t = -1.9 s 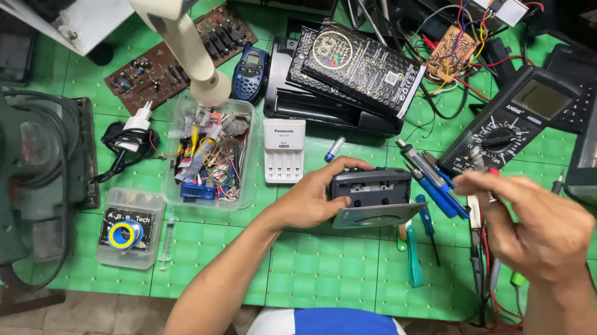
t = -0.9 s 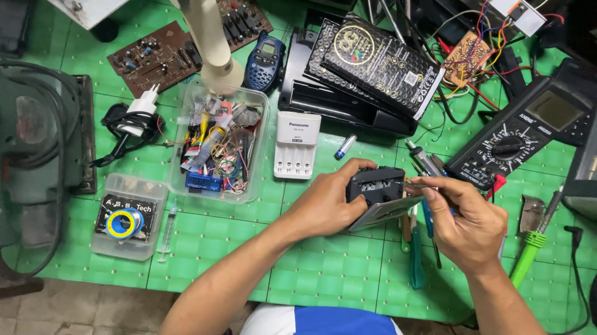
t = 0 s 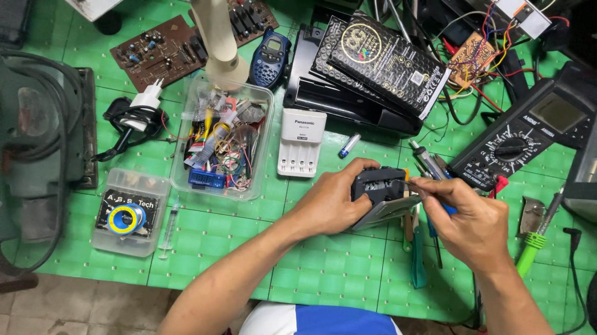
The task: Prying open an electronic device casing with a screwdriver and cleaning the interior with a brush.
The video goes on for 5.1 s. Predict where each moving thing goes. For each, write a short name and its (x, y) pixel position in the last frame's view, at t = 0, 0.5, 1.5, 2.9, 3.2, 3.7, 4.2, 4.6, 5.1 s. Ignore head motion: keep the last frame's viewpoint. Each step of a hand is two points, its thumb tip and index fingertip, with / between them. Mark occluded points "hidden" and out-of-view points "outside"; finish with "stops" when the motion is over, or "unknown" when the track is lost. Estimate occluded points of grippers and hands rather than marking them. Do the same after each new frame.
gray portable cassette player: (381, 196) (382, 196) (380, 196) (377, 184) (370, 173) (381, 192) (379, 184) (376, 173) (376, 173)
thin metal pick tool: (409, 184) (408, 184) (406, 187) (467, 217) (437, 221) (425, 222) (428, 226) stops
left hand: (366, 197)/(380, 169) (367, 197)/(381, 169) (365, 196)/(379, 170) (356, 185)/(372, 152) (356, 175)/(361, 138) (352, 193)/(379, 163) (357, 184)/(376, 155) (363, 178)/(367, 141) (362, 177)/(367, 141)
right hand: (427, 190)/(423, 185) (426, 192)/(421, 186) (422, 197)/(417, 191) (471, 225)/(474, 219) (441, 232)/(443, 231) (431, 225)/(436, 223) (455, 244)/(452, 237) (470, 243)/(467, 238) (482, 230)/(480, 217)

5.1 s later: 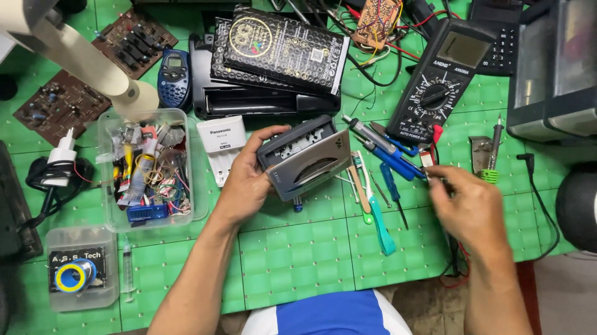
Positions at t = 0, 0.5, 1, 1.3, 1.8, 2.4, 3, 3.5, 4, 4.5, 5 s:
gray portable cassette player: (304, 158) (321, 174) (324, 178) (320, 178) (319, 179) stops
blue-handled screwdriver: (392, 162) (390, 161) (390, 177) (377, 174) (373, 170) (366, 175) (372, 173) (350, 171) (346, 170) stops
left hand: (291, 166)/(286, 129) (297, 182)/(310, 146) (299, 188)/(317, 153) (298, 186)/(315, 153) stops
right hand: (432, 181)/(429, 169) (405, 173)/(412, 169) (407, 186)/(416, 171) (396, 181)/(403, 166) (392, 178)/(395, 163) (388, 180)/(386, 168) (384, 183)/(401, 167) (354, 180)/(370, 171) (348, 179)/(380, 186) (358, 172)/(368, 176) (352, 177)/(372, 180)

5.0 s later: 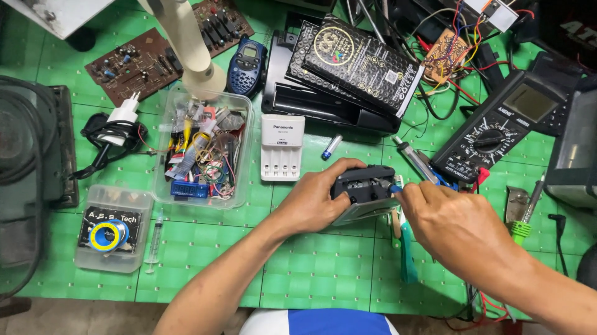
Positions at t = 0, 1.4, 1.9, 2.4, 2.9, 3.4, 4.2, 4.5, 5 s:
right hand: (401, 201)/(420, 208) (411, 197)/(411, 197) (412, 203)/(400, 185) (405, 205)/(402, 189) (391, 205)/(404, 198) (409, 201)/(409, 205) (403, 205)/(406, 201) (395, 204)/(407, 202) (400, 206)/(410, 208)

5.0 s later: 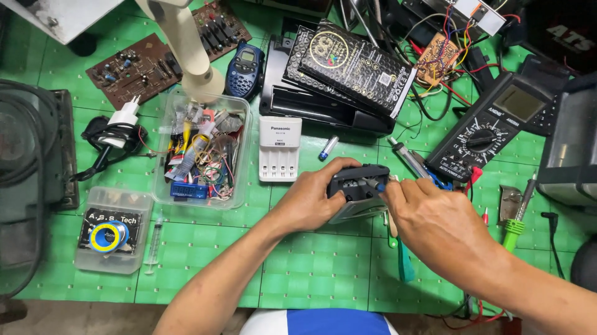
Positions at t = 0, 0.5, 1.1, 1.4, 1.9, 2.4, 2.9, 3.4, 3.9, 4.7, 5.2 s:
right hand: (395, 204)/(404, 205) (400, 202)/(402, 204) (395, 207)/(404, 208) (397, 199)/(402, 204) (406, 199)/(402, 197) (403, 201)/(395, 188) (397, 208)/(402, 200) (402, 204)/(402, 203) (398, 204)/(403, 203) (400, 198)/(401, 202) (404, 199)/(401, 196)

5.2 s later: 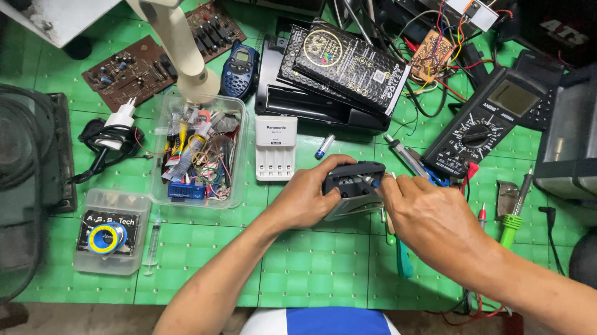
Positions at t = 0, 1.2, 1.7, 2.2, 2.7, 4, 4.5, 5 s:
gray portable cassette player: (354, 189) (355, 190) (354, 189) (354, 189) (355, 188) (354, 188) (355, 188) (370, 189)
blue-handled screwdriver: (376, 183) (369, 190) (360, 189) (363, 193) (366, 191) (364, 190) (365, 189) (455, 208)
right hand: (400, 196)/(397, 193) (394, 202)/(380, 191) (386, 198)/(373, 190) (368, 201)/(386, 211) (367, 199)/(391, 209) (362, 201)/(388, 206) (390, 195)/(387, 206) (465, 215)/(472, 203)

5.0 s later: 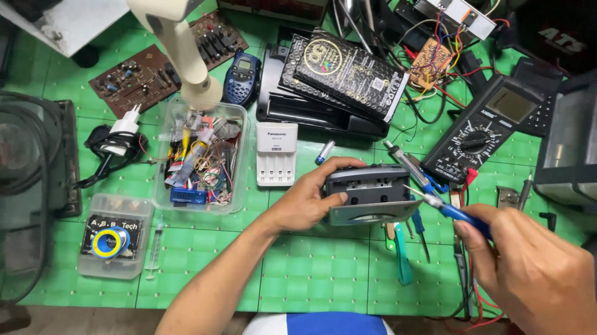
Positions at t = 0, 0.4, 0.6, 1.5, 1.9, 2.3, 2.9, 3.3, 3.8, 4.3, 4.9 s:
gray portable cassette player: (369, 195) (373, 199) (372, 199) (369, 200) (358, 198) stops
blue-handled screwdriver: (453, 213) (470, 219) (467, 217) (450, 209) (407, 191) (394, 190) (392, 191) (392, 192) (400, 198) (395, 196) (387, 188)
right hand: (463, 220)/(470, 209) (476, 223)/(484, 216) (472, 222)/(481, 215) (453, 214)/(458, 201) (415, 197)/(416, 189) (402, 197)/(401, 186) (404, 200)/(400, 188) (399, 200)/(413, 203) (395, 203)/(413, 196) (400, 206)/(410, 201) (394, 198)/(411, 203)

